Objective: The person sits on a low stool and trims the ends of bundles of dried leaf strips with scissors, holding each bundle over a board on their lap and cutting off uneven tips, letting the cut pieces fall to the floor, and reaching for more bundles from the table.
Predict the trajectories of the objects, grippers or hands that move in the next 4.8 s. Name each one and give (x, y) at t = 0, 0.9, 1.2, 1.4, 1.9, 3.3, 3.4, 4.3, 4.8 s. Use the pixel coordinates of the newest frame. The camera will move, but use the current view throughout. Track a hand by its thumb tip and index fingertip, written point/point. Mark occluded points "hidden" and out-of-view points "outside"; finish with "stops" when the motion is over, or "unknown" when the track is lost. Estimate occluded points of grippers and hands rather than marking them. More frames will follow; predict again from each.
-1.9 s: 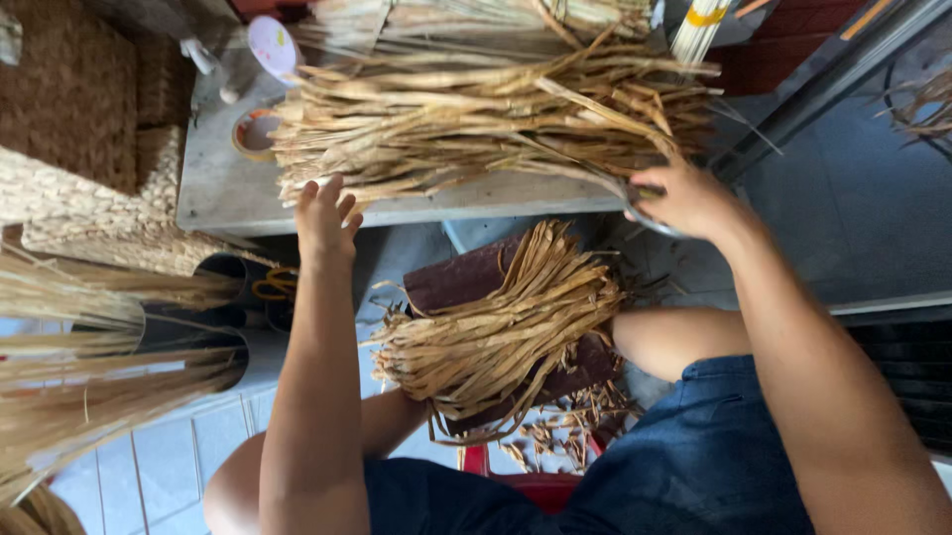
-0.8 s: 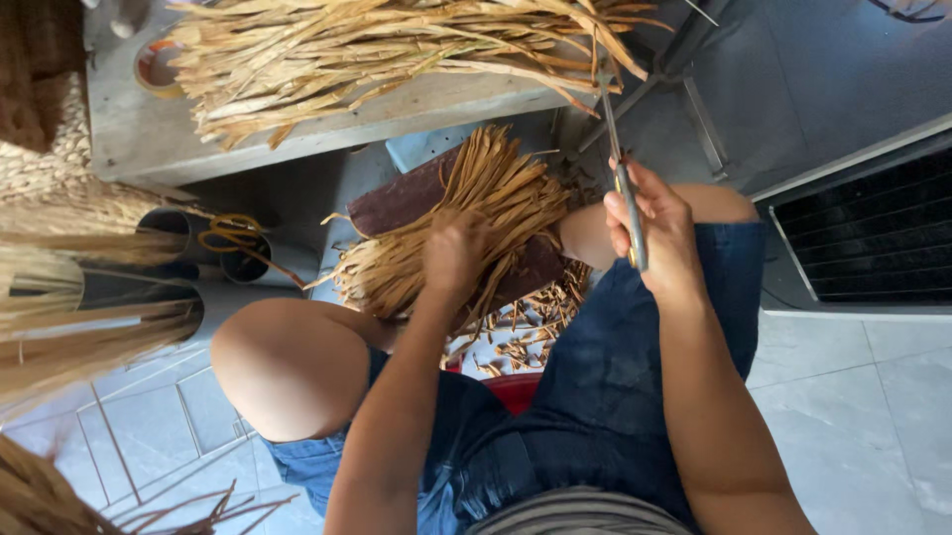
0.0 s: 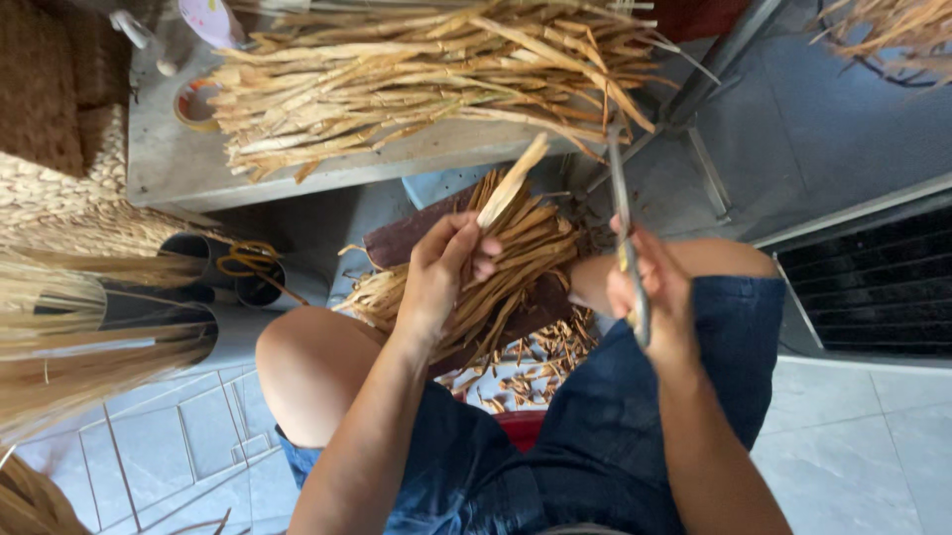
metal scissors with grey handles: (625, 238) (535, 273) (537, 276) (534, 280) (540, 279) (600, 254) (602, 254) (564, 271) (560, 269)
handful of dried leaf strips: (491, 211) (497, 244) (505, 260) (509, 263) (522, 283) (484, 251) (485, 248) (514, 255) (520, 263)
left hand: (468, 227)/(483, 222) (496, 256)/(518, 246) (497, 258)/(520, 247) (499, 263)/(512, 252) (531, 281)/(531, 268) (509, 252)/(495, 250) (508, 251)/(496, 249) (533, 262)/(530, 249) (536, 273)/(539, 261)
right hand: (628, 287)/(620, 221) (514, 327)/(539, 258) (514, 327)/(544, 258) (511, 333)/(541, 262) (516, 331)/(549, 266) (572, 281)/(590, 246) (573, 280)/(590, 247) (536, 308)/(568, 256) (530, 308)/(566, 256)

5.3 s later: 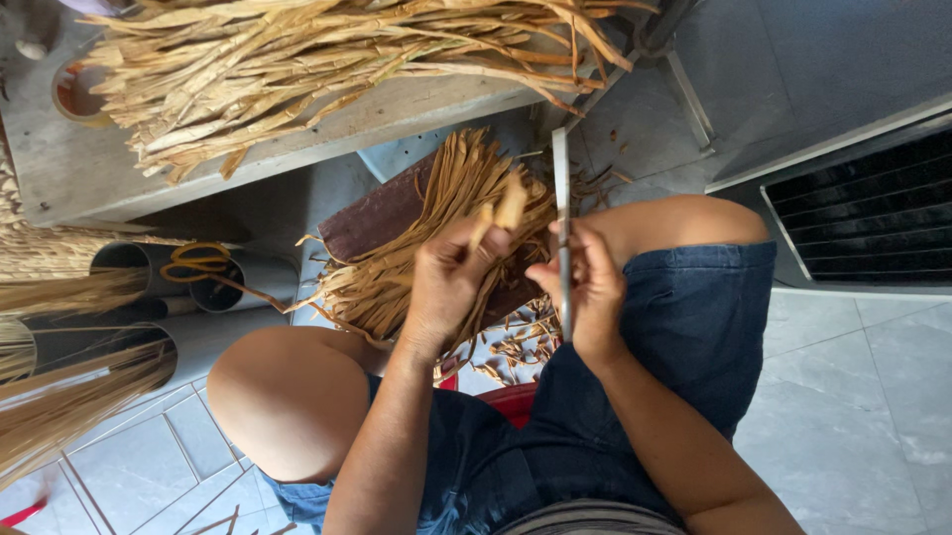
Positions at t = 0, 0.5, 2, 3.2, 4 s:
metal scissors with grey handles: (564, 235) (599, 224) (544, 249) (529, 261) (593, 220)
handful of dried leaf strips: (486, 227) (466, 224) (486, 239) (429, 238) (456, 214)
left hand: (502, 239)/(506, 227) (490, 214)/(478, 211) (511, 242)/(521, 242) (448, 240)/(451, 235) (480, 219)/(478, 217)
right hand: (530, 273)/(557, 226) (562, 251)/(586, 212) (514, 285)/(538, 230) (508, 313)/(521, 243) (570, 246)/(571, 215)

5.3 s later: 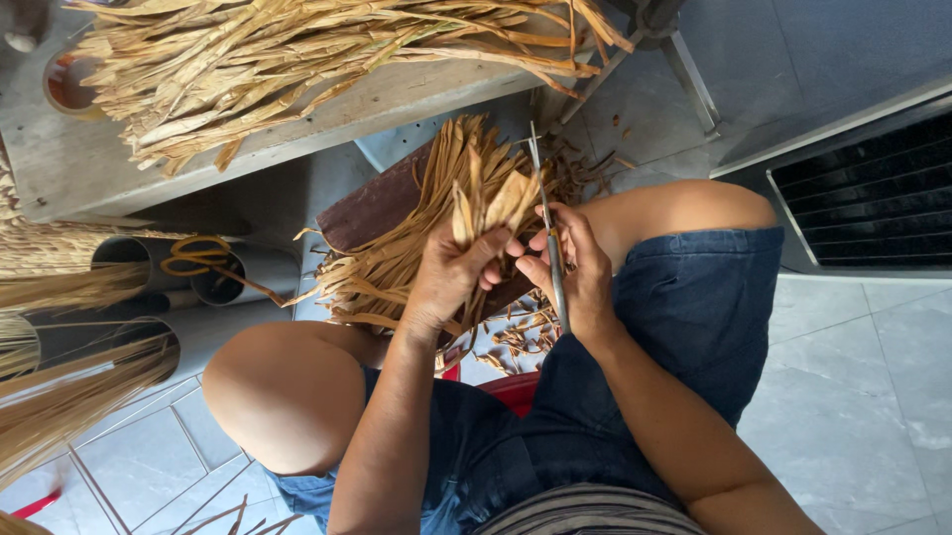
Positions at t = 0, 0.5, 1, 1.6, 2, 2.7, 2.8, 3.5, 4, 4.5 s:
metal scissors with grey handles: (549, 227) (580, 217) (579, 217) (569, 216) (547, 229) (561, 221) (564, 219) (559, 221) (550, 224) (571, 217)
handful of dried leaf strips: (482, 226) (445, 206) (441, 189) (437, 190) (438, 208) (424, 183) (438, 183) (436, 191) (483, 225) (475, 209)
left hand: (501, 234)/(509, 232) (461, 218)/(467, 211) (462, 189)/(443, 186) (457, 192)/(451, 185) (464, 220)/(463, 205) (448, 185)/(440, 187) (462, 188)/(443, 186) (456, 201)/(458, 193) (504, 245)/(504, 234) (487, 234)/(493, 218)
right hand: (516, 262)/(543, 209) (544, 245)/(564, 209) (548, 242)/(559, 210) (542, 241)/(549, 211) (523, 261)/(532, 215) (535, 248)/(541, 216) (537, 245)/(544, 215) (525, 249)/(545, 203) (519, 252)/(548, 204) (537, 246)/(554, 210)

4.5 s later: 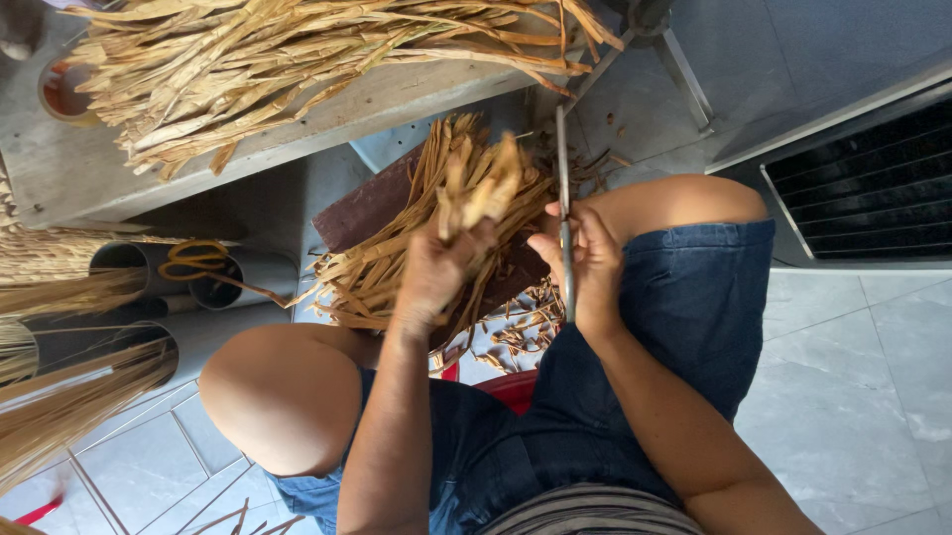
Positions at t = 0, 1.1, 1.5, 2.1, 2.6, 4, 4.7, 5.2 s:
metal scissors with grey handles: (565, 214) (538, 219) (534, 223) (551, 213) (612, 202) (539, 220) (605, 201) (603, 204)
handful of dried leaf strips: (470, 208) (440, 197) (471, 222) (481, 227) (465, 202) (467, 217) (460, 196) (468, 205)
left hand: (483, 232)/(489, 217) (459, 213)/(456, 199) (491, 242)/(484, 230) (508, 245)/(504, 231) (479, 218)/(466, 215) (487, 227)/(496, 224) (476, 215)/(468, 214) (489, 222)/(469, 222)
right hand: (533, 244)/(549, 208) (508, 251)/(536, 202) (504, 256)/(535, 205) (522, 245)/(546, 199) (581, 219)/(590, 192) (511, 249)/(532, 206) (573, 218)/(585, 190) (574, 219)/(581, 194)

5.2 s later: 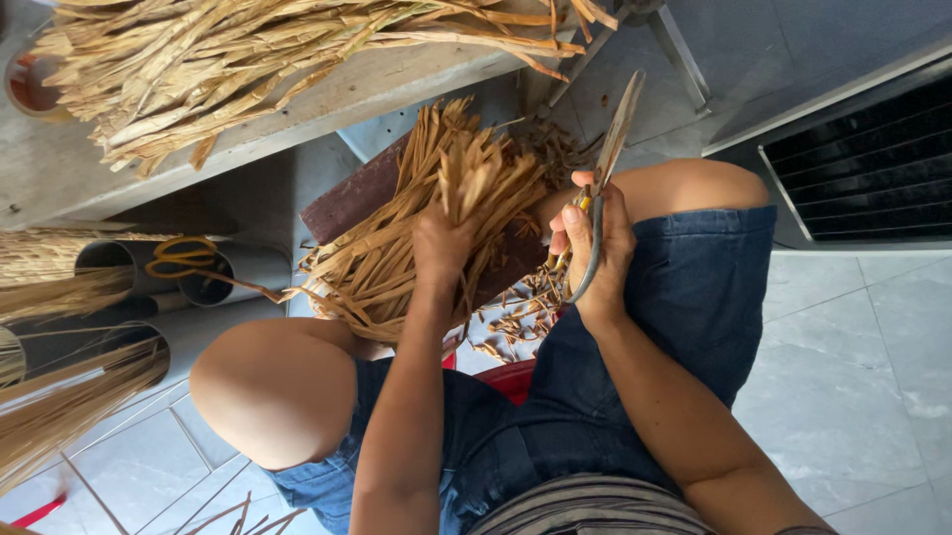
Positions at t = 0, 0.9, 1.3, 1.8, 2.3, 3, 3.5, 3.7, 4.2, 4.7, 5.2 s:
metal scissors with grey handles: (598, 190) (528, 218) (568, 196) (578, 191) (539, 212) (535, 214) (570, 194) (571, 195) (532, 214) (532, 213) (525, 217)
handful of dried leaf strips: (461, 193) (420, 195) (418, 189) (450, 184) (412, 187) (421, 188) (448, 181) (450, 182) (432, 191) (450, 201) (454, 204)
left hand: (483, 211)/(462, 210) (441, 209)/(443, 203) (446, 206)/(443, 201) (455, 212)/(451, 195) (438, 203)/(436, 194) (445, 208)/(440, 190) (467, 211)/(445, 196) (460, 211)/(445, 191) (450, 209)/(453, 198) (477, 222)/(471, 208) (474, 224)/(479, 221)
right hand: (568, 207)/(575, 181) (505, 250)/(519, 206) (541, 221)/(549, 191) (553, 207)/(555, 187) (515, 240)/(527, 198) (515, 245)/(520, 211) (546, 215)/(546, 194) (546, 212)/(547, 193) (506, 246)/(527, 199) (505, 245)/(522, 198) (496, 253)/(516, 200)

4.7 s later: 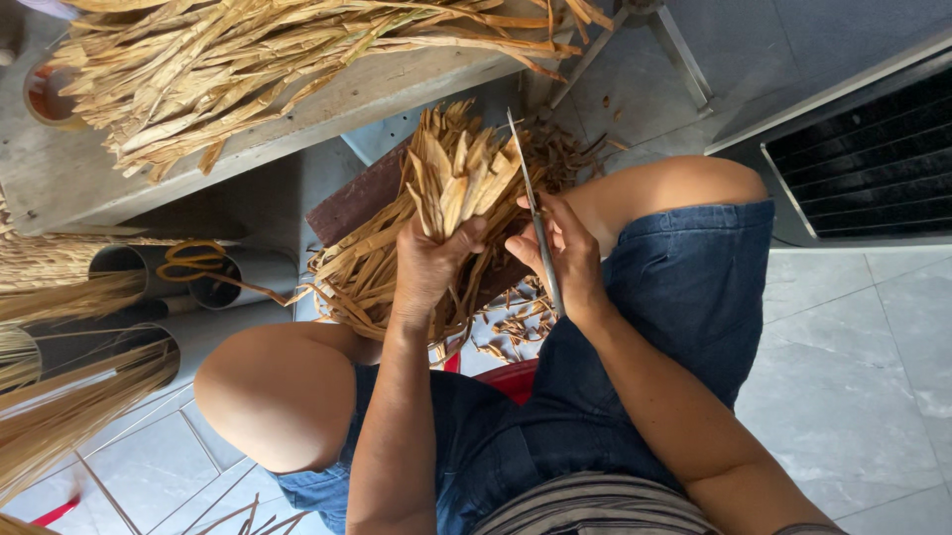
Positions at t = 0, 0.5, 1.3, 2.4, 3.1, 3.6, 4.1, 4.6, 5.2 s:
metal scissors with grey handles: (534, 213) (527, 217) (560, 203) (565, 204) (546, 213) (593, 190) (589, 190) (537, 210) (526, 214)
handful of dried leaf strips: (452, 202) (457, 205) (452, 194) (427, 189) (427, 192) (461, 196) (459, 191) (419, 195) (431, 200)
left hand: (480, 223)/(473, 209) (476, 224)/(481, 222) (471, 216)/(480, 215) (450, 212)/(450, 192) (453, 210)/(449, 205) (483, 221)/(463, 202) (471, 219)/(466, 206) (433, 208)/(434, 195) (450, 218)/(452, 204)
right hand: (507, 245)/(524, 199) (498, 253)/(518, 201) (524, 231)/(537, 199) (533, 223)/(546, 192) (524, 239)/(528, 212) (563, 204)/(570, 187) (561, 202)/(564, 188) (510, 237)/(524, 200) (498, 235)/(515, 203)

